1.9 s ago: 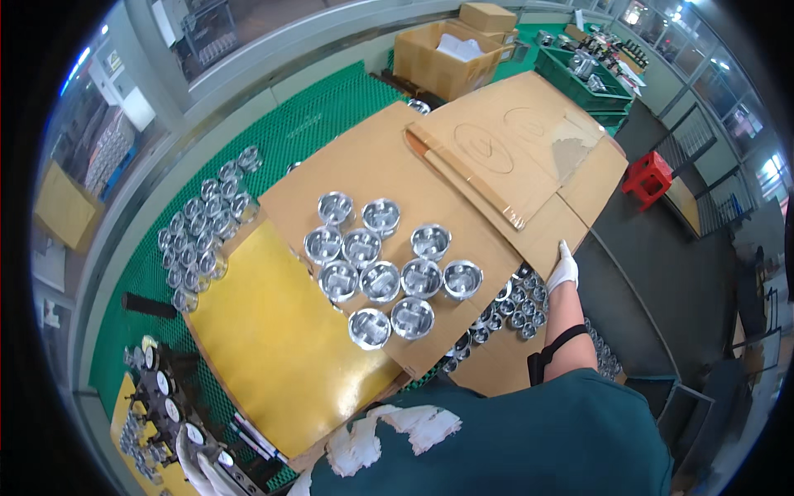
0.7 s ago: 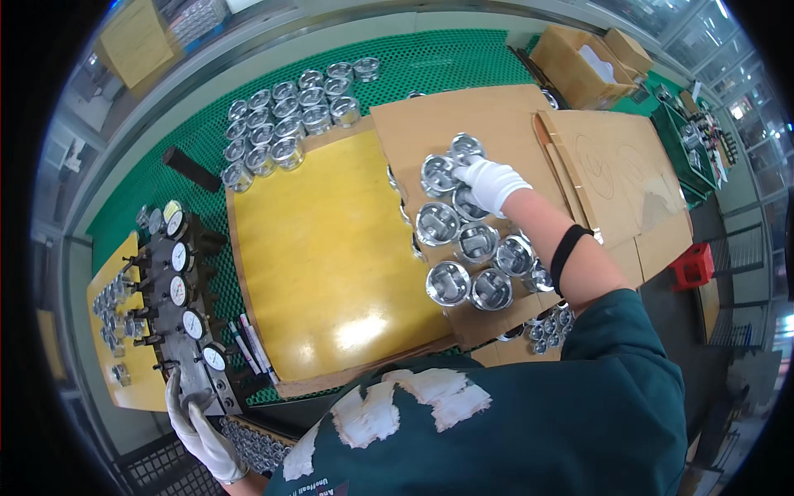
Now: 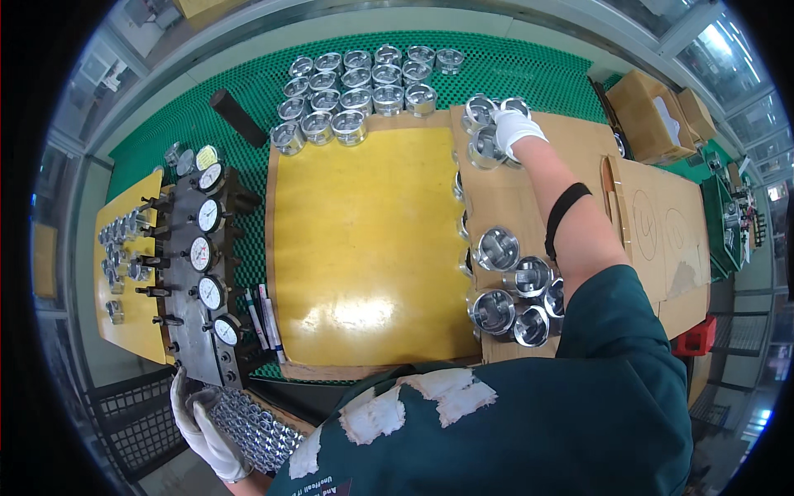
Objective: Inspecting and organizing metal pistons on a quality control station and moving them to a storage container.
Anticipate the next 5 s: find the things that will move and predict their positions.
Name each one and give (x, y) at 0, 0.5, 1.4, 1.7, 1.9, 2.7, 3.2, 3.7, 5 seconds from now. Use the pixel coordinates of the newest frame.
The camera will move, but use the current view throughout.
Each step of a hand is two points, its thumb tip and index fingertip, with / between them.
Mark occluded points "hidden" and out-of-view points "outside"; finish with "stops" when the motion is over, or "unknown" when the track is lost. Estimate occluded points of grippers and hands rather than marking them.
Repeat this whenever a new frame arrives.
bunch of four metal pistons: (525, 301) (525, 301) (522, 302) (510, 313) (522, 320) (561, 137) (565, 142) stops
metal piston: (498, 249) (498, 249) (498, 249) (498, 249) (498, 249) (498, 249) (513, 238) (551, 250) (528, 243)
metal piston: (114, 311) (114, 311) (114, 311) (114, 311) (114, 311) (114, 311) (114, 311) (114, 311) (210, 327)
left hand: (189, 398)/(176, 370) (192, 368)/(184, 337) (193, 374)/(187, 341) (193, 377)/(185, 343) (192, 377)/(183, 344) (199, 398)/(183, 366) (189, 377)/(176, 343) (129, 357)/(121, 349) (186, 352)/(169, 317)
right hand: (497, 132)/(497, 116) (518, 261)/(514, 221) (528, 320)/(507, 281) (509, 332)/(502, 312) (529, 337)/(523, 311) (560, 152)/(558, 125) (517, 258)/(519, 252) (544, 283)/(555, 257) (200, 352)/(180, 309)

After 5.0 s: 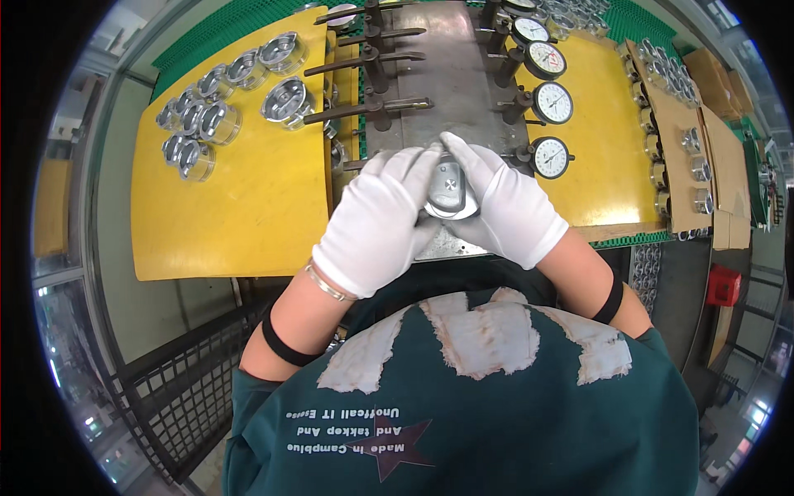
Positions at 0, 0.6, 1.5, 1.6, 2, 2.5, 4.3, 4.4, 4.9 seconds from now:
metal piston: (448, 185) (461, 156) (452, 156) (453, 156) (483, 191) (549, 78) hidden hidden hidden
metal piston: (287, 103) (287, 103) (287, 103) (287, 103) (287, 103) (277, 111) (463, 152) stops
left hand: (430, 218)/(430, 148) (469, 184)/(474, 111) (461, 180)/(468, 107) (462, 179)/(468, 107) (476, 198)/(477, 136) (269, 148)/(267, 108) (463, 182)/(463, 110) stops
right hand: (455, 215)/(454, 136) (485, 227)/(492, 172) (479, 232)/(488, 168) (479, 232)/(488, 168) (509, 210)/(508, 154) (560, 78)/(556, 77) (490, 229)/(491, 169) stops

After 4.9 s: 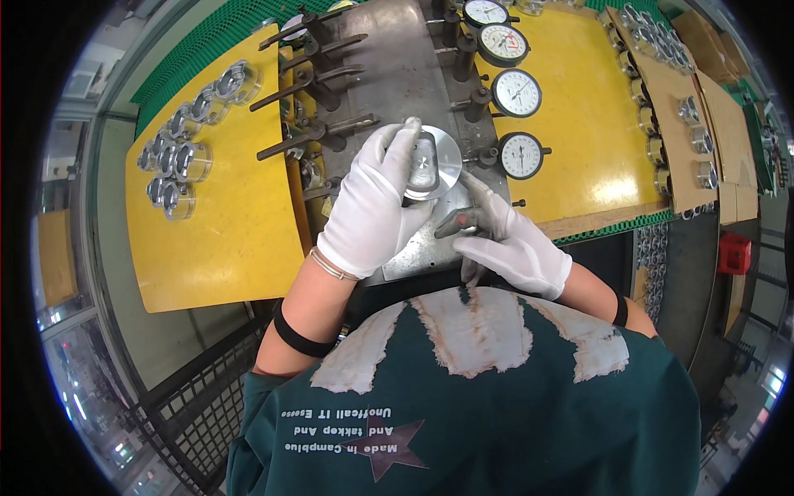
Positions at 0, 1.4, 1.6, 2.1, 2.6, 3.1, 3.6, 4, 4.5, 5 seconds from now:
metal piston: (427, 164) (595, 184) (591, 196) (573, 191) (580, 185) (594, 188) (618, 127) (554, 57) (532, 31) (532, 31)
metal piston: (177, 201) (177, 201) (177, 201) (177, 201) (257, 250) (259, 254) (259, 254) (250, 255) (247, 283) (423, 214)
metal piston: (159, 192) hidden hidden hidden (217, 275) stops
metal piston: (191, 162) (191, 162) (191, 162) (203, 163) (239, 205) (249, 202) stops
metal piston: (149, 157) hidden hidden (155, 171) (169, 197) (192, 235) stops
metal piston: (184, 123) (184, 123) (188, 123) (197, 132) (219, 177) stops
metal piston: (164, 140) (163, 139) (169, 137) (174, 140) (187, 186) stops
metal piston: (237, 83) (237, 83) (237, 83) (237, 83) (237, 83) (240, 87) (232, 133) stops
metal piston: (208, 105) (208, 105) (208, 105) (208, 105) (208, 105) (207, 105) (197, 146) stops
left hand: (429, 196)/(417, 121) (174, 127)/(150, 135) (184, 127)/(154, 141) (189, 147)/(171, 147) (231, 204)/(204, 173) (221, 125)/(231, 96) (214, 170)/(216, 142) (257, 273)/(239, 253) (259, 295)/(249, 288) (380, 236)/(383, 214)
right hand: (458, 249)/(460, 176) (597, 203)/(604, 186) (613, 205)/(595, 183) (599, 194)/(580, 184) (604, 190)/(589, 186) (617, 188)/(599, 183) (631, 132)/(617, 122) (560, 61)/(561, 60) (559, 36)/(560, 35) (426, 251)/(407, 162)

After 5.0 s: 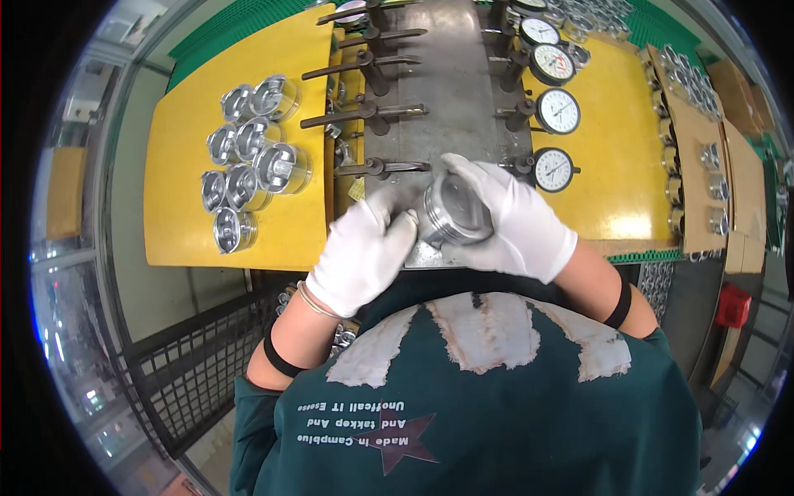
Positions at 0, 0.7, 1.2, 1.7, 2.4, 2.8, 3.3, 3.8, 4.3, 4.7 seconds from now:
metal piston: (453, 208) (468, 163) (464, 162) (562, 207) (592, 70) (601, 67) stops
metal piston: (232, 231) (232, 231) (232, 231) (232, 231) (241, 241) (394, 207) (459, 194) (466, 159) stops
left hand: (410, 222)/(414, 202) (465, 194)/(473, 115) (465, 194)/(468, 116) (417, 225)/(433, 155) (242, 257)/(226, 221) (360, 227)/(356, 160) (452, 224)/(458, 147) (466, 194)/(468, 113) stops
right hand: (451, 244)/(451, 154) (484, 237)/(494, 180) (478, 243)/(491, 181) (564, 197)/(557, 162) (599, 74)/(600, 71) (550, 172)/(547, 104) (478, 235)/(487, 153) (482, 240)/(493, 175) (478, 242)/(491, 176) (478, 248)/(490, 182)

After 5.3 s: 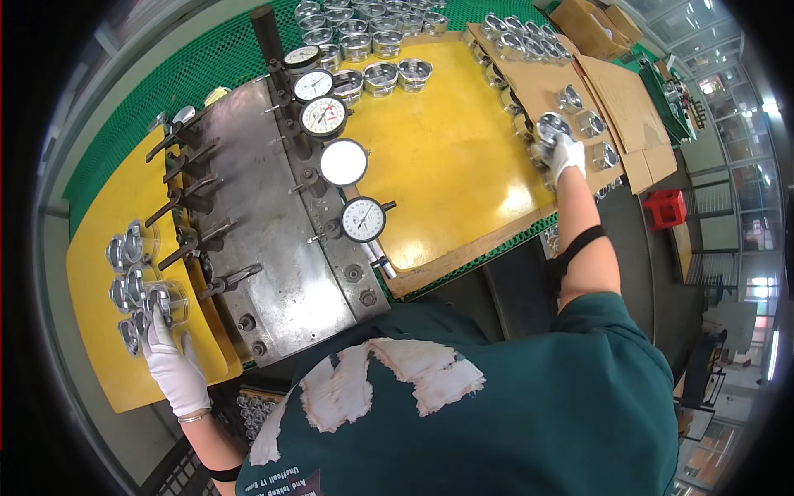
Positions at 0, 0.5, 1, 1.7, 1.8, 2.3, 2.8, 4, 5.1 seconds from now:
metal piston: (165, 305) (172, 327) (265, 327) (287, 251) (285, 250) (282, 248) (364, 249) (433, 74) (433, 74)
metal piston: (144, 327) (144, 327) (144, 327) (144, 327) (144, 327) (144, 327) (144, 327) (176, 349) (271, 259)
left hand: (177, 338)/(154, 304) (187, 331)/(162, 299) (227, 334)/(226, 292) (299, 279)/(266, 215) (298, 277)/(266, 213) (295, 273)/(261, 214) (261, 331)/(236, 269) (171, 358)/(151, 328) (300, 275)/(267, 214)
right hand: (558, 133)/(559, 132) (541, 112)/(546, 108) (289, 350)/(241, 286) (322, 316)/(320, 253) (320, 316)/(322, 250) (318, 317)/(318, 247) (368, 238)/(350, 203) (417, 110)/(411, 82) (319, 314)/(321, 246)

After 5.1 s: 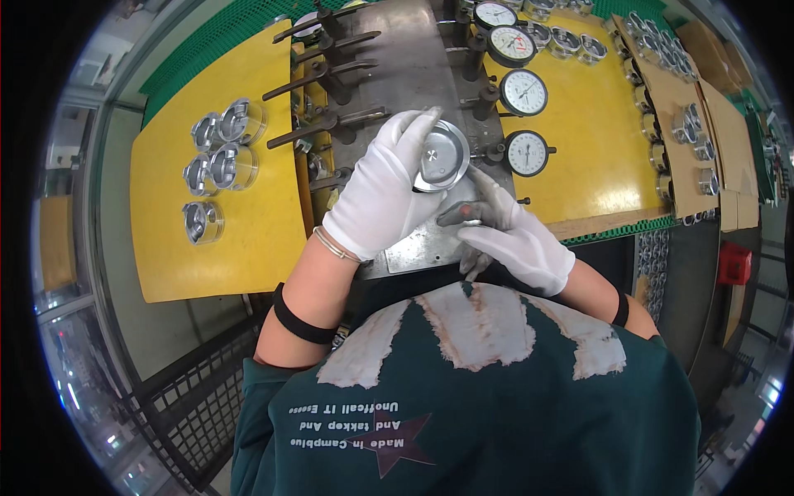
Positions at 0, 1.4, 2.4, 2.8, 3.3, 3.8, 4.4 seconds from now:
metal piston: (435, 156) (599, 81) (606, 74) stops
metal piston: (202, 222) (211, 235) (428, 185) (437, 155) (434, 152) (614, 97) (582, 79)
metal piston: (232, 166) (232, 166) (232, 166) (232, 166) (232, 166) (237, 164) (250, 199)
metal piston: (242, 122) (242, 122) (242, 122) (242, 122) (242, 122) (242, 120) (240, 150)
metal piston: (208, 133) (208, 133) (208, 133) (208, 133) (208, 133) (207, 130) (213, 157)
left hand: (445, 188)/(437, 111) (215, 250)/(197, 220) (435, 217)/(424, 140) (444, 186)/(440, 112) (437, 182)/(437, 110) (228, 148)/(215, 130) (226, 193)/(235, 168)
right hand: (461, 233)/(470, 167) (604, 81)/(607, 91) (467, 233)/(471, 155) (461, 237)/(467, 172) (460, 236)/(463, 170) (620, 100)/(611, 93) (582, 76)/(580, 76)

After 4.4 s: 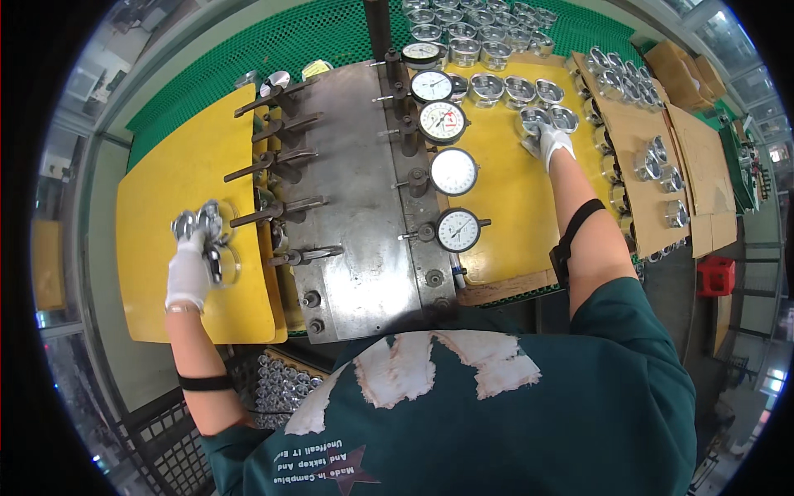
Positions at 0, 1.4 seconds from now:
metal piston: (535, 125) (492, 145)
metal piston: (221, 264) (369, 257)
metal piston: (210, 221) (211, 260)
metal piston: (186, 227) (183, 273)
left hand: (199, 260)/(206, 236) (377, 283)/(362, 216)
right hand: (535, 122)/(534, 122) (401, 309)/(405, 241)

